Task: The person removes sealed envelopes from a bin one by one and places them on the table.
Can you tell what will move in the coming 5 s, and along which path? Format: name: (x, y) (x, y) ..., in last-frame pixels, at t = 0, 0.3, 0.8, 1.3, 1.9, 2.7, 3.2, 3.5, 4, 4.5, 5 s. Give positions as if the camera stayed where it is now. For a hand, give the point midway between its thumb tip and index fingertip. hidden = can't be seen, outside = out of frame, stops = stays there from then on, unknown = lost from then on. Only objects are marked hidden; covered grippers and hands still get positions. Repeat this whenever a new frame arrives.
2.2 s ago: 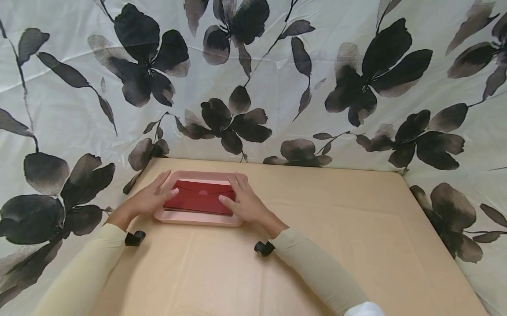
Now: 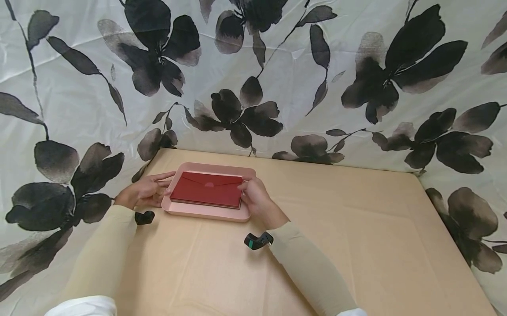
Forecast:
red envelope with a pale round seal: (208, 189) (208, 188) (208, 188) (207, 187) (208, 186) (212, 185) (223, 182) (226, 181) (233, 180) (240, 179) (250, 178)
right hand: (238, 182) (237, 182) (237, 180) (237, 180) (234, 179) (242, 178) (252, 176) (255, 175) (263, 173) (270, 172) (280, 172)

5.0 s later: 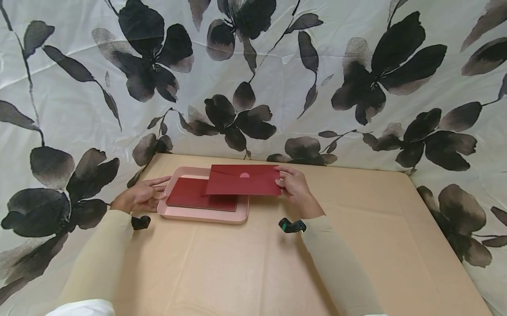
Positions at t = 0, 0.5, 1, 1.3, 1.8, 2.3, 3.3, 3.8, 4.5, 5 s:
red envelope with a pale round seal: (244, 180) (254, 180) (263, 180) (267, 180) (275, 180) (280, 180) (291, 180) (298, 181) (306, 181) (312, 183)
right hand: (274, 174) (284, 174) (293, 175) (298, 175) (305, 175) (309, 176) (320, 176) (326, 177) (335, 177) (340, 179)

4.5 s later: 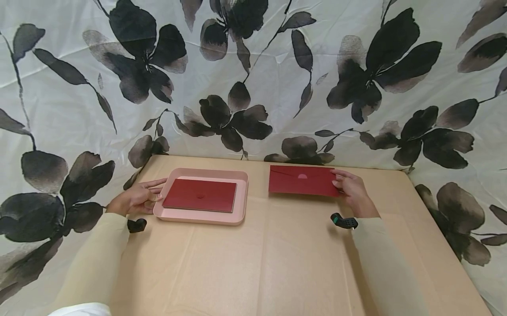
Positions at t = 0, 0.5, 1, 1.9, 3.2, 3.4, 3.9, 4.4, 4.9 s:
red envelope with a pale round seal: (303, 181) (309, 182) (318, 184) (332, 185) (348, 184) (350, 185) (354, 184) stops
right hand: (332, 176) (338, 178) (345, 179) (361, 181) (377, 180) (379, 180) (383, 178) stops

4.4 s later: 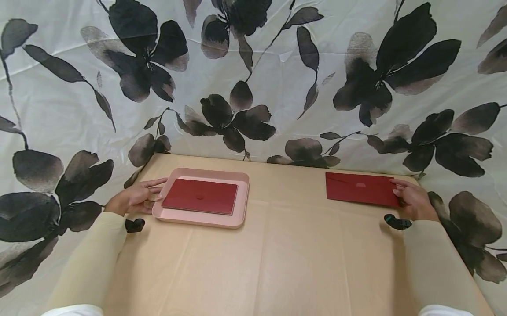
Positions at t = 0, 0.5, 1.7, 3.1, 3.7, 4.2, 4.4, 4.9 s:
right hand: (393, 183) (395, 185) (399, 186) (383, 182) (365, 177) (352, 174) (346, 173) (334, 174)

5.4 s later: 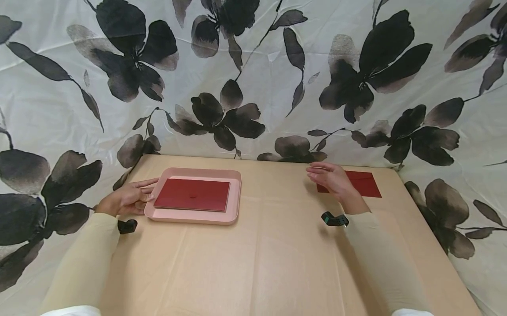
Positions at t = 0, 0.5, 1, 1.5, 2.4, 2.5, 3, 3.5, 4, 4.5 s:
right hand: (310, 169) (296, 170) (284, 172) (267, 178) (239, 186) (236, 187) (225, 187) (219, 187) (219, 189) (218, 184)

